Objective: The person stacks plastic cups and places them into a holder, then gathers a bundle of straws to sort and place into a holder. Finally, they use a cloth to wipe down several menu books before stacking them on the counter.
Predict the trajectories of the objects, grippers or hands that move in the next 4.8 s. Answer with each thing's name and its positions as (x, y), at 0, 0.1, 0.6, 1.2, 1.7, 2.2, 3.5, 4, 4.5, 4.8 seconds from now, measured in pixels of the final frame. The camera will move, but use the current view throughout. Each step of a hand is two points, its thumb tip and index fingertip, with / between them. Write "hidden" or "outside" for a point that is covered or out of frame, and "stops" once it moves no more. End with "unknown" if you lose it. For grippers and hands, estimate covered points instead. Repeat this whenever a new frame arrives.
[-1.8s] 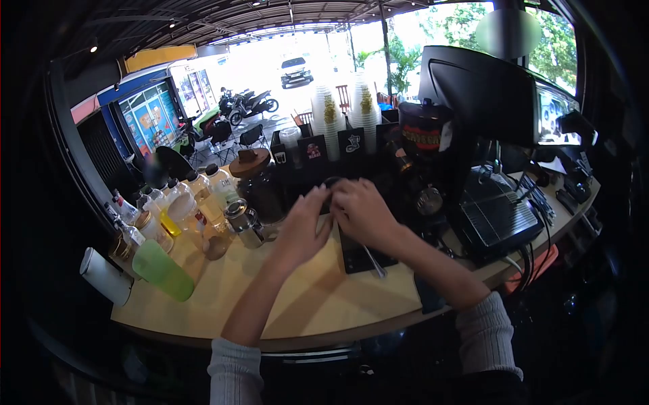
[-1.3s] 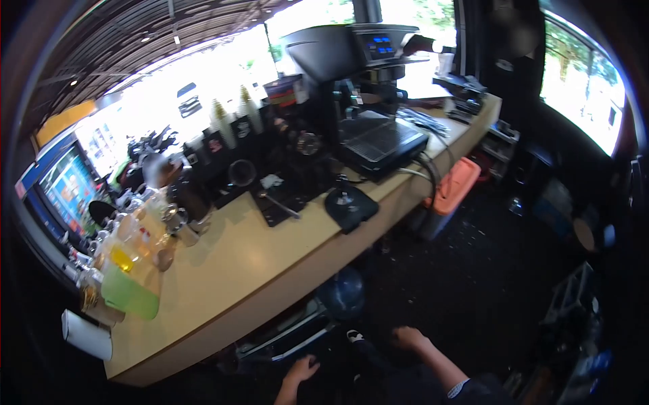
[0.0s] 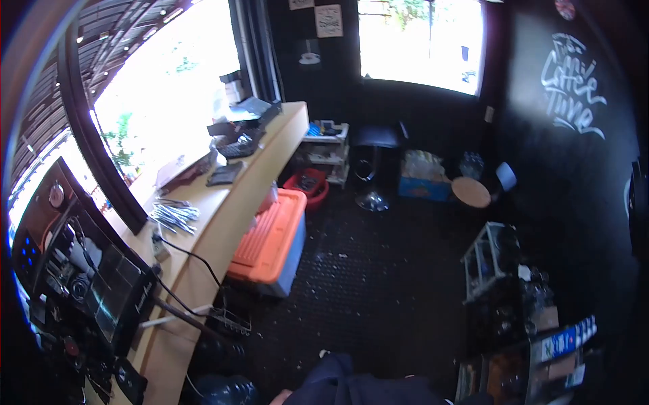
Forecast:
bundle of wrapped black straws: (174, 216) (174, 216) (174, 216) (171, 211) (174, 212) (176, 210) (158, 187) (167, 186) (167, 176) (159, 186)
left hand: (286, 383)/(283, 383) (281, 375)/(279, 376) (248, 249)/(249, 248) (177, 204)/(163, 206) (179, 205)/(161, 212) (182, 201)/(161, 206) (171, 181)/(170, 185) (179, 183)/(180, 188) (177, 177)/(176, 181) (167, 169)/(166, 174)
right hand: (398, 385)/(401, 385) (391, 366)/(394, 367) (272, 241)/(276, 243) (172, 198)/(167, 191) (180, 200)/(176, 201) (182, 197)/(178, 199) (181, 188)/(180, 187) (164, 126)/(158, 118) (164, 156)/(155, 149) (184, 186)/(173, 178)

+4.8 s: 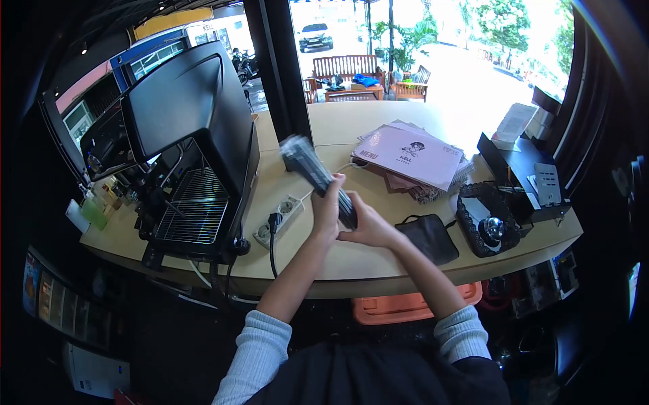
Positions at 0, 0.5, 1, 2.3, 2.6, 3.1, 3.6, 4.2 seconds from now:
bundle of wrapped black straws: (320, 182) (356, 191) (352, 201) (166, 352) (128, 404) (110, 400) (91, 349) (82, 292)
left hand: (343, 178)/(340, 179) (373, 206)/(377, 203) (370, 220)/(373, 219) (195, 351)/(200, 345) (141, 398)/(144, 392) (118, 400)/(118, 393) (97, 353)/(97, 347) (86, 299)/(90, 297)
right hand: (341, 228)/(346, 195) (354, 239)/(353, 236) (370, 248)/(371, 245) (181, 330)/(181, 331) outside/(131, 404) outside (94, 350)/(96, 349) (79, 286)/(82, 287)

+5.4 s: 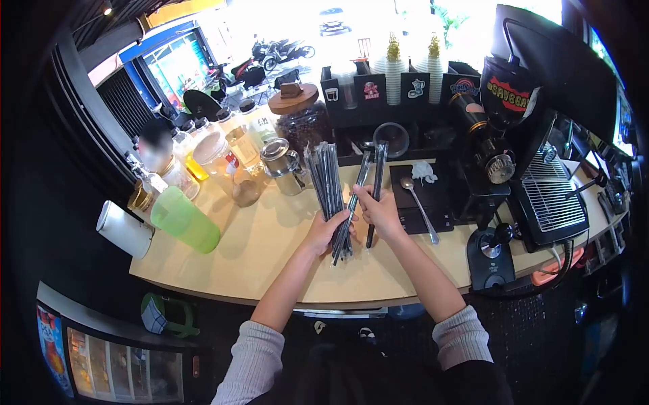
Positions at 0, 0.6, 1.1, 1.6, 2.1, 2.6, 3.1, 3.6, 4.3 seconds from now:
bundle of wrapped black straws: (333, 197) (302, 197) (300, 199) (324, 200) (331, 202) (333, 202) (333, 203) (328, 200) (317, 200)
left hand: (347, 211)/(351, 212) (319, 200)/(326, 197) (317, 200)/(325, 200) (344, 214)/(347, 212) (350, 221)/(351, 218) (342, 212)/(349, 212) (348, 218)/(348, 215) (345, 216)/(345, 212) (339, 219)/(338, 212)
right hand: (357, 187)/(357, 199) (383, 182)/(385, 179) (334, 230)/(323, 212) (360, 188)/(360, 193) (351, 191)/(351, 196) (368, 182)/(366, 196) (349, 197)/(352, 197) (348, 198)/(353, 202) (335, 185)/(337, 187)

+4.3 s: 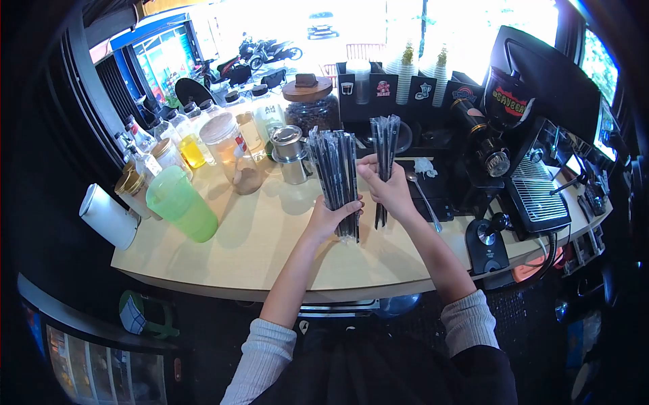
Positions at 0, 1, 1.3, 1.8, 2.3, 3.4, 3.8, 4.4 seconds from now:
left hand: (359, 202)/(356, 196) (352, 192)/(351, 195) (351, 190)/(355, 194) (364, 202)/(366, 203) (350, 192)/(357, 198) (357, 200)/(360, 195) (348, 191)/(357, 193) (346, 192)/(355, 197)
right hand: (362, 167)/(362, 170) (384, 145)/(382, 145) (370, 152)/(375, 154) (354, 165)/(361, 165) (375, 154)/(383, 162) (362, 173)/(363, 170) (364, 160)/(361, 168) (361, 167)/(354, 171)

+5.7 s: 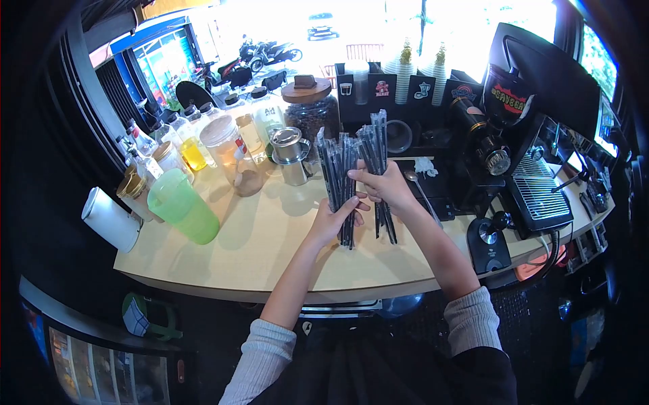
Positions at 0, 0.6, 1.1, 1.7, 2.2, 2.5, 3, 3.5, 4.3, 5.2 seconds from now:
bundle of wrapped black straws: (343, 184) (352, 185) (352, 182) (390, 165) (336, 191) (352, 192) (361, 191) (378, 186) (379, 188) (337, 215)
left hand: (355, 196)/(361, 196) (351, 194)/(349, 191) (352, 196)/(348, 191) (329, 182)/(335, 183) (342, 177)/(352, 179) (350, 206)/(357, 205) (348, 208)/(353, 210) (332, 202)/(345, 203) (345, 210)/(355, 209) (328, 175)/(342, 177)
right hand: (352, 174)/(358, 171) (359, 169)/(365, 168) (358, 168)/(362, 165) (367, 158)/(365, 155) (352, 216)/(342, 208) (362, 175)/(359, 168) (357, 180)/(356, 181) (361, 168)/(359, 169) (354, 182)/(357, 175) (356, 225)/(344, 212)

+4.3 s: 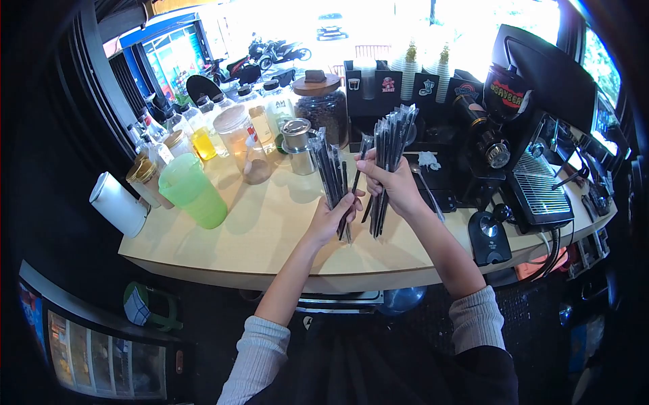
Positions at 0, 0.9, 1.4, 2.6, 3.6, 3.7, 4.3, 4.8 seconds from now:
bundle of wrapped black straws: (383, 172) (343, 198) (380, 172) (374, 173) (384, 175) (386, 174) (397, 170) (399, 171)
left hand: (351, 193)/(360, 194) (336, 160)/(349, 164) (359, 187)/(369, 192) (362, 187)/(368, 187) (357, 187)/(362, 186) (355, 186)/(361, 186) (357, 189)/(363, 185) (360, 190)/(371, 187)
right hand: (360, 164)/(362, 159) (361, 207)/(349, 193) (368, 155)/(367, 155) (361, 165)/(368, 168) (367, 163)/(372, 164) (369, 162)/(373, 162) (381, 151)/(380, 153) (377, 160)/(384, 157)

